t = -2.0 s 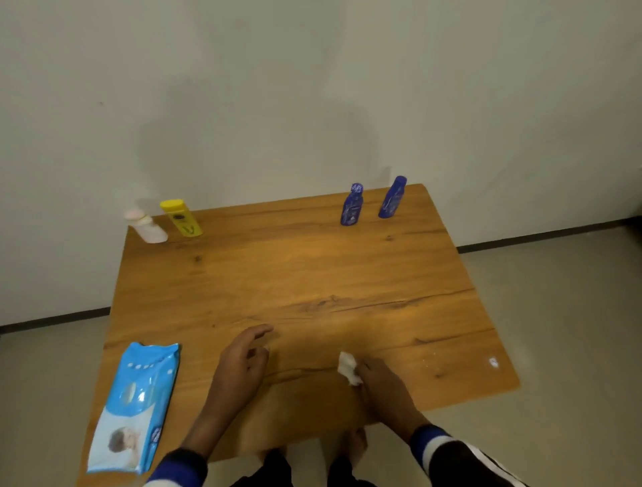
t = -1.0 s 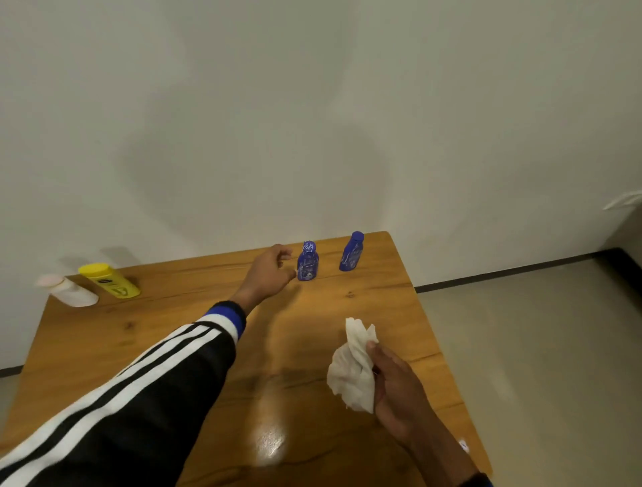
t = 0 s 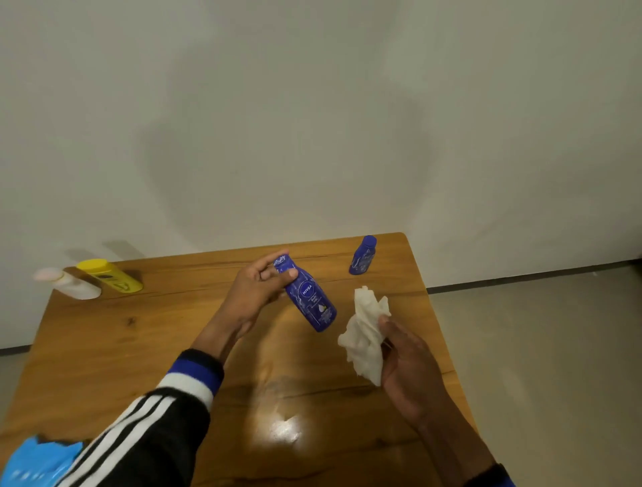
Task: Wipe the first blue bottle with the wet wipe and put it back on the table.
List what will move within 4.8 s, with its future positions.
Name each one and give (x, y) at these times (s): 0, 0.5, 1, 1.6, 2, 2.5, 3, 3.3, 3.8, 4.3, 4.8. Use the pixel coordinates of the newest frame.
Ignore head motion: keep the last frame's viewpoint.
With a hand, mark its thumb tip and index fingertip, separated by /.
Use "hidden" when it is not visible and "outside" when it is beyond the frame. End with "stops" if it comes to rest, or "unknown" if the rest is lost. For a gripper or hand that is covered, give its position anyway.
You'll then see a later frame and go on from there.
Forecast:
white wet wipe: (364, 335) (282, 339) (192, 429) (163, 474) outside outside outside (87, 446) (123, 427) (95, 410) (100, 466)
blue Nivea lotion bottle: (307, 294) (257, 376) (211, 382) (219, 452) (173, 398) (135, 395) (130, 382) (150, 406) (165, 361) (169, 402) (154, 415)
left hand: (294, 274)/(289, 252) (222, 336)/(250, 331) (177, 339)/(220, 367) (184, 387)/(225, 403) (109, 360)/(175, 350) (47, 354)/(127, 337) (34, 348)/(123, 327) (83, 344)/(145, 353) (120, 346)/(201, 342) (87, 347)/(187, 329) (61, 365)/(149, 352)
right hand: (382, 318)/(364, 310) (292, 347)/(285, 328) (204, 464)/(179, 456) outside/(155, 468) outside outside outside (85, 447)/(93, 365) (113, 438)/(133, 353) (72, 425)/(126, 327) outside/(101, 397)

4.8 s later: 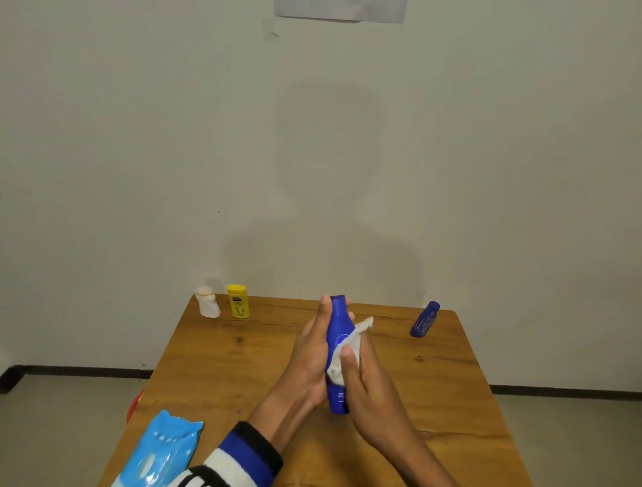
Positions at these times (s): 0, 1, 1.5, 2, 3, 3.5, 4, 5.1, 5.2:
white wet wipe: (347, 348) (365, 345) (350, 344) (337, 356) (338, 383) (332, 325) (371, 355) (348, 422) (348, 413)
blue Nivea lotion bottle: (340, 353) (350, 348) (342, 367) (330, 334) (320, 341) (342, 383) (326, 351) (300, 345) (311, 351)
left hand: (329, 299)/(354, 310) (341, 315)/(360, 321) (344, 313)/(371, 316) (317, 305)/(341, 300) (308, 297)/(330, 297) (334, 319)/(362, 321) (296, 306)/(320, 306) (264, 302)/(287, 301) (290, 301)/(310, 308)
right hand: (337, 350)/(341, 321) (361, 340)/(361, 322) (353, 340)/(358, 307) (324, 385)/(325, 337) (316, 399)/(288, 410) (341, 336)/(324, 311) (372, 326)/(361, 314) (351, 392)/(349, 387) (353, 374)/(350, 370)

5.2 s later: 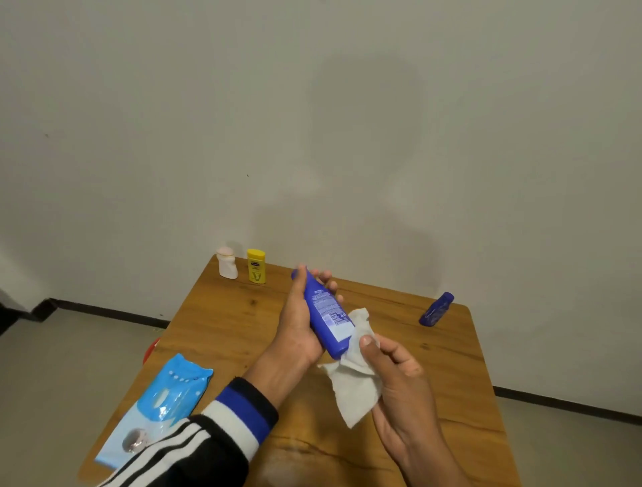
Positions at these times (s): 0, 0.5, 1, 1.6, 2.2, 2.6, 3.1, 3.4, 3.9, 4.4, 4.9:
white wet wipe: (354, 374) (361, 378) (437, 303) (378, 321) (408, 310) (421, 291) (457, 292) (405, 307) (401, 280) (386, 261) (418, 262)
blue Nivea lotion bottle: (325, 314) (366, 292) (368, 306) (319, 325) (377, 343) (385, 329) (387, 323) (373, 309) (378, 314) (371, 307) (374, 298)
left hand: (311, 264)/(329, 275) (398, 289)/(384, 282) (399, 312)/(391, 293) (383, 330)/(382, 252) (397, 376)/(393, 363) (393, 348)/(394, 323) (400, 342)/(389, 307) (394, 324)/(376, 295) (409, 324)/(390, 290) (400, 315)/(387, 303) (398, 313)/(386, 286)
right hand: (364, 339)/(361, 336) (362, 359)/(350, 338) (437, 314)/(435, 284) (373, 326)/(370, 302) (409, 301)/(402, 319) (417, 287)/(411, 305) (475, 269)/(462, 270) (409, 338)/(401, 304) (419, 288)/(412, 273) (417, 287)/(405, 263) (427, 266)/(429, 244)

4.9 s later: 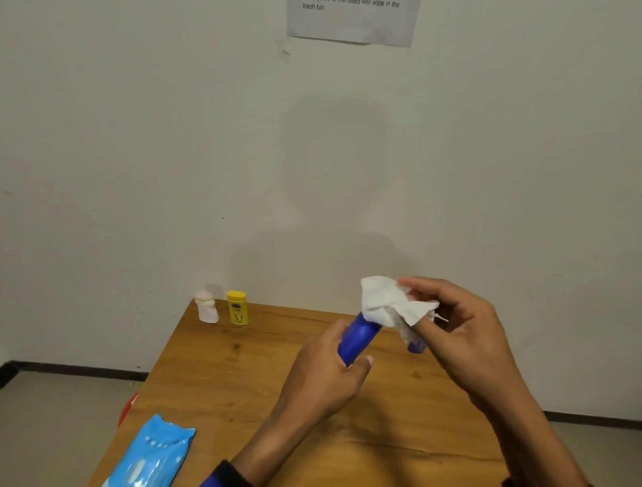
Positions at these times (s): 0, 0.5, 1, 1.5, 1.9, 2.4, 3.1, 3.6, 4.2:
white wet wipe: (391, 305) (392, 336) (419, 315) (386, 316) (400, 327) (412, 306) (359, 350) (353, 341) (390, 280)
blue Nivea lotion bottle: (354, 342) (363, 361) (360, 336) (368, 333) (366, 346) (375, 352) (363, 341) (364, 326) (347, 312)
left hand: (379, 356)/(365, 328) (377, 368)/(367, 326) (383, 362)/(364, 338) (389, 355)/(371, 316) (405, 384)/(375, 329) (413, 382)/(374, 327) (363, 332)/(390, 303) (314, 287)/(387, 297) (330, 289)/(372, 288)
right hand: (400, 309)/(400, 286) (394, 326)/(376, 323) (427, 313)/(411, 294) (394, 331)/(386, 309) (396, 336)/(401, 316) (421, 307)/(418, 292) (380, 356)/(361, 342) (380, 353)/(362, 332) (419, 308)/(390, 275)

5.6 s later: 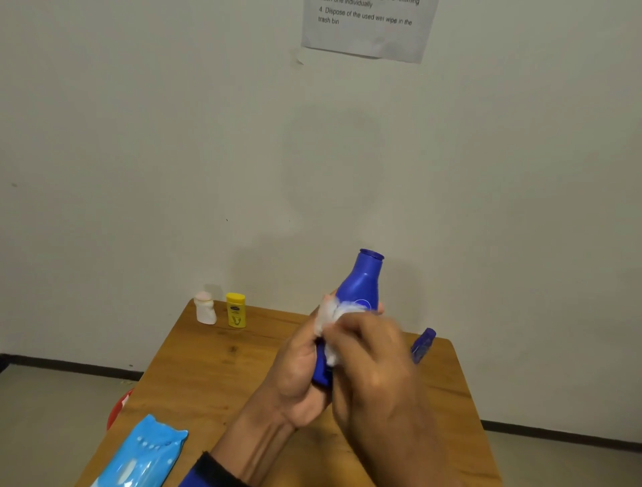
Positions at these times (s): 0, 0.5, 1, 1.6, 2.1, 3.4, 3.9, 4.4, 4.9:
white wet wipe: (334, 321) (323, 361) (329, 361) (399, 344) (347, 355) (378, 309) (368, 286) (336, 314) (339, 393)
blue Nivea lotion bottle: (351, 311) (342, 313) (343, 307) (335, 329) (353, 323) (342, 350) (340, 345) (333, 355) (301, 330)
left hand: (340, 301)/(375, 310) (326, 294)/(371, 306) (326, 291)/(372, 303) (350, 296)/(359, 310) (352, 296)/(387, 303) (325, 306)/(367, 313) (318, 299)/(358, 307) (270, 295)/(347, 304) (289, 289)/(318, 286)
right hand: (325, 349)/(329, 325) (316, 380)/(309, 366) (336, 374)/(327, 362) (401, 333)/(395, 322) (356, 374)/(343, 362) (379, 313)/(375, 302) (393, 301)/(375, 290) (368, 331)/(347, 318) (369, 381)/(346, 383)

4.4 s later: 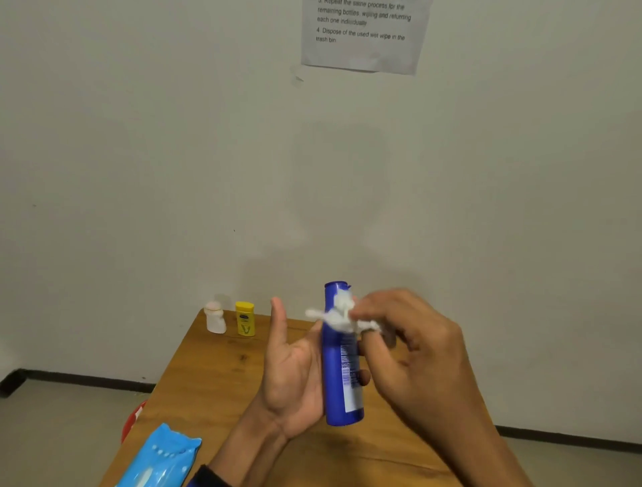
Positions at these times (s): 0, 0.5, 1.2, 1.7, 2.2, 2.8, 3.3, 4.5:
white wet wipe: (343, 315) (349, 392) (356, 354) (398, 281) (369, 309) (402, 319) (382, 332) (385, 329)
blue Nivea lotion bottle: (342, 356) (310, 334) (296, 341) (328, 339) (331, 341) (306, 330) (309, 332) (338, 352)
left hand: (280, 300)/(353, 307) (297, 294)/(325, 291) (291, 295)/(316, 298) (349, 356)/(349, 314) (349, 351)/(362, 322) (339, 345)/(358, 315) (348, 346)/(365, 315) (387, 377)/(362, 329)
right hand: (374, 331)/(353, 318) (377, 380)/(354, 382) (371, 355)/(357, 343) (411, 283)/(409, 266) (395, 316)/(373, 304) (416, 318)/(405, 310) (382, 324)/(380, 325) (371, 334)/(363, 318)

